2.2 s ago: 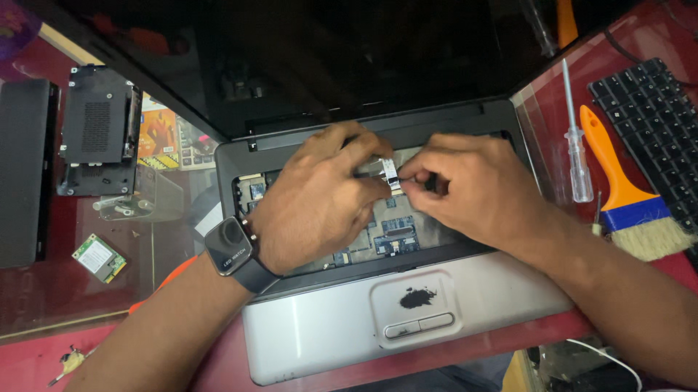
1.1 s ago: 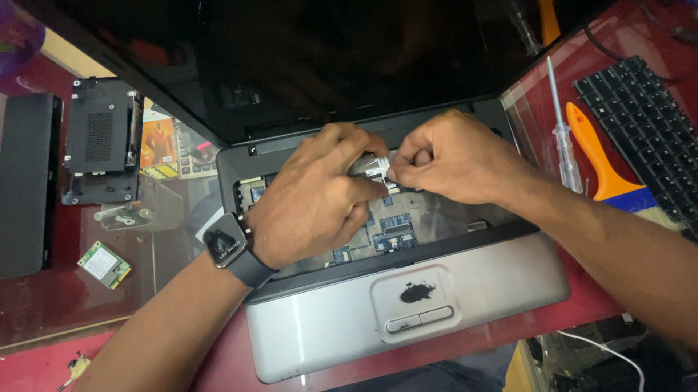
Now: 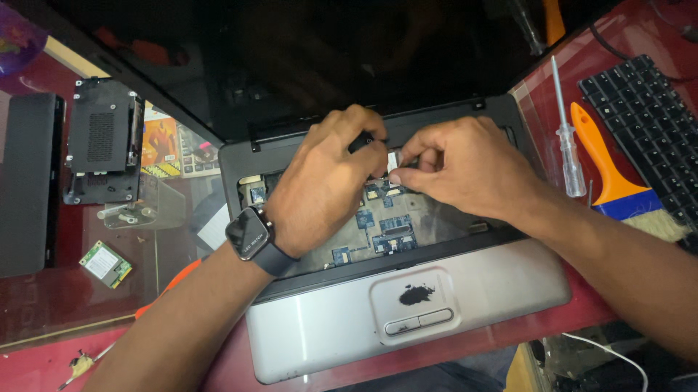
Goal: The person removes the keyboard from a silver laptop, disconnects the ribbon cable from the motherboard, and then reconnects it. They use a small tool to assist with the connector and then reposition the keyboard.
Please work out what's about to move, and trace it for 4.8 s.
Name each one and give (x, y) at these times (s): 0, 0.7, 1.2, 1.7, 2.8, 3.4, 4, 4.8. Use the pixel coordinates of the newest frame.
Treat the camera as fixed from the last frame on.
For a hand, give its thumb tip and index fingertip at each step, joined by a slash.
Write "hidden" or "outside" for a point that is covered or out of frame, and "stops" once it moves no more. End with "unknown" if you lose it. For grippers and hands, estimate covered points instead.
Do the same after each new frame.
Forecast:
left hand: (364, 162)/(376, 167) (384, 187)/(381, 173) (387, 178)/(379, 168) (378, 163)/(384, 154) (381, 162)/(381, 161) stops
right hand: (394, 179)/(401, 166) (401, 171)/(403, 179) (410, 175)/(408, 181) (405, 181)/(395, 169) (398, 178)/(406, 185) (393, 185)/(402, 186) (387, 183)/(405, 176) (393, 183)/(409, 176)

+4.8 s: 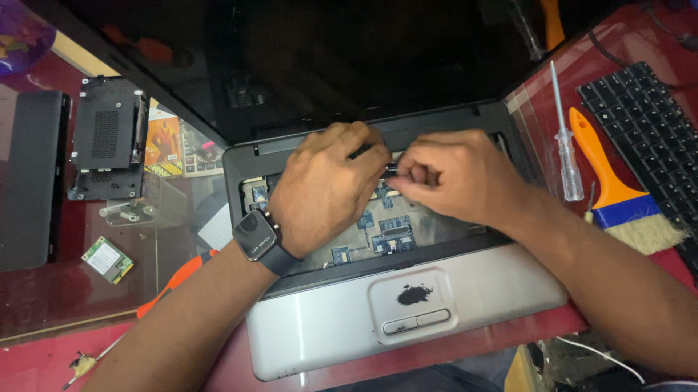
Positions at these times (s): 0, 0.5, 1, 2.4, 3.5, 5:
thin metal tool with yellow tape grip: (590, 211) (590, 211) (590, 211) hidden (439, 193) (417, 216)
left hand: (380, 164)/(379, 162) (376, 165)/(378, 163) (373, 164)/(376, 163) (378, 161)/(378, 165) (378, 183)/(391, 167) (371, 186)/(372, 184)
right hand: (392, 184)/(408, 178) (410, 193)/(395, 189) (404, 207)/(390, 184) (556, 238)/(571, 222) (421, 183)/(411, 173) (414, 192)/(416, 190)

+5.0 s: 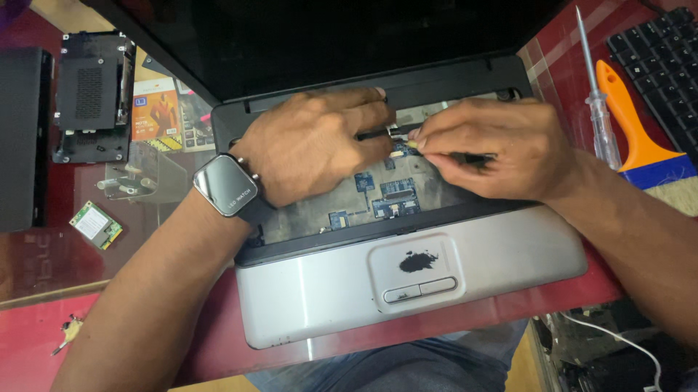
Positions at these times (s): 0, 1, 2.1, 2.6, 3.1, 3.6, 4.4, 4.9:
white ribbon cable: (393, 130) (400, 109) (398, 115) (397, 113) (397, 108) stops
thin metal tool with yellow tape grip: (420, 143) hidden (423, 157) hidden hidden hidden hidden hidden
left hand: (373, 144)/(374, 142) (382, 152)/(398, 122) (383, 139)/(395, 125) (386, 142)/(395, 127) (381, 145)/(396, 122) stops
right hand: (420, 148)/(422, 144) (414, 180)/(409, 173) (418, 161)/(411, 171) (416, 158)/(407, 161) (412, 170)/(405, 173) (412, 159)/(406, 154) (409, 156)/(405, 151) (404, 182)/(399, 178)

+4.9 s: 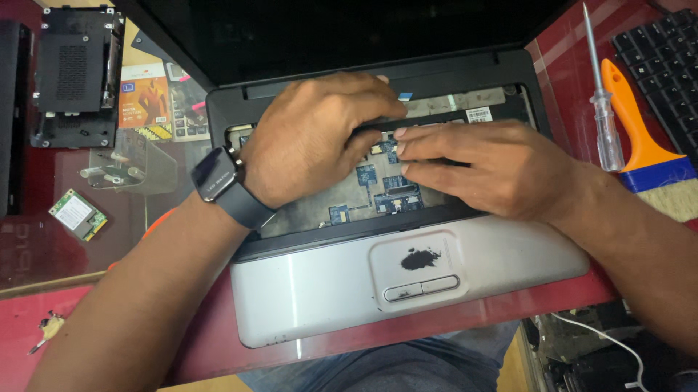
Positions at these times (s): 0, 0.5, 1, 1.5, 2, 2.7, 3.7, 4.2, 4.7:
white ribbon cable: (405, 97) (403, 98) (397, 125) (399, 121) (398, 125) hidden hidden hidden hidden
thin metal tool with yellow tape grip: hidden hidden (470, 125) (455, 152) (453, 143) (477, 122) stops
left hand: (378, 131)/(406, 110) (383, 131)/(405, 112) (380, 124)/(410, 103) (386, 130)/(402, 124) (380, 141)/(398, 139) (391, 134)/(403, 124) (392, 126)/(390, 137) (400, 116)/(393, 129) (407, 126)/(397, 129)
right hand: (411, 176)/(406, 171) (442, 135)/(429, 139) (441, 123)/(438, 107) (452, 133)/(420, 134) (458, 131)/(425, 114) (434, 131)/(433, 122) (444, 136)/(439, 132) (439, 140)/(436, 130) (438, 139)/(439, 133)

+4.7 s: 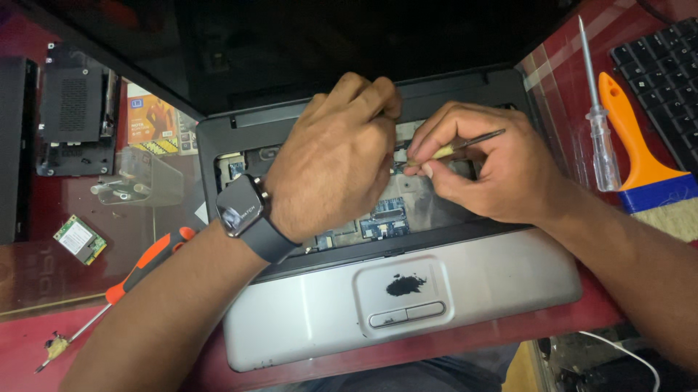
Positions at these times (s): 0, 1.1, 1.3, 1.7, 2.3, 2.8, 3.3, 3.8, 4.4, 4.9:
left hand: (389, 152)/(380, 155) (383, 151)/(377, 167) (383, 149)/(377, 166) (381, 149)/(374, 165) (383, 151)/(376, 158) (387, 156)/(378, 158) (385, 152)/(379, 165) (383, 156)/(375, 170) stops

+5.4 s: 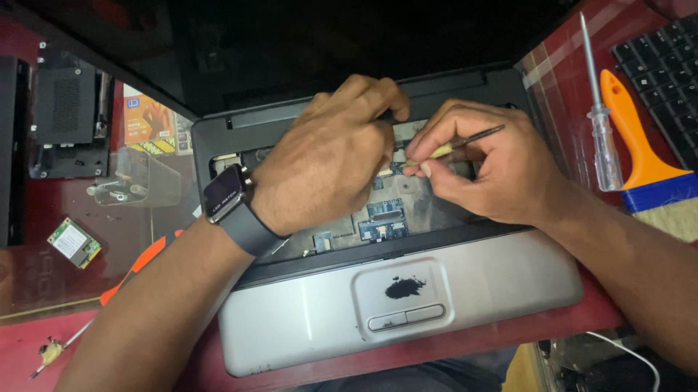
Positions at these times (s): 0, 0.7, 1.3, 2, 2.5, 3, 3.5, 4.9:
left hand: (375, 158)/(377, 174) (377, 157)/(376, 179) (392, 159)/(386, 173) (381, 145)/(397, 124) (382, 145)/(375, 161) (376, 155)/(377, 172) (383, 148)/(378, 165) (380, 153)/(375, 174)

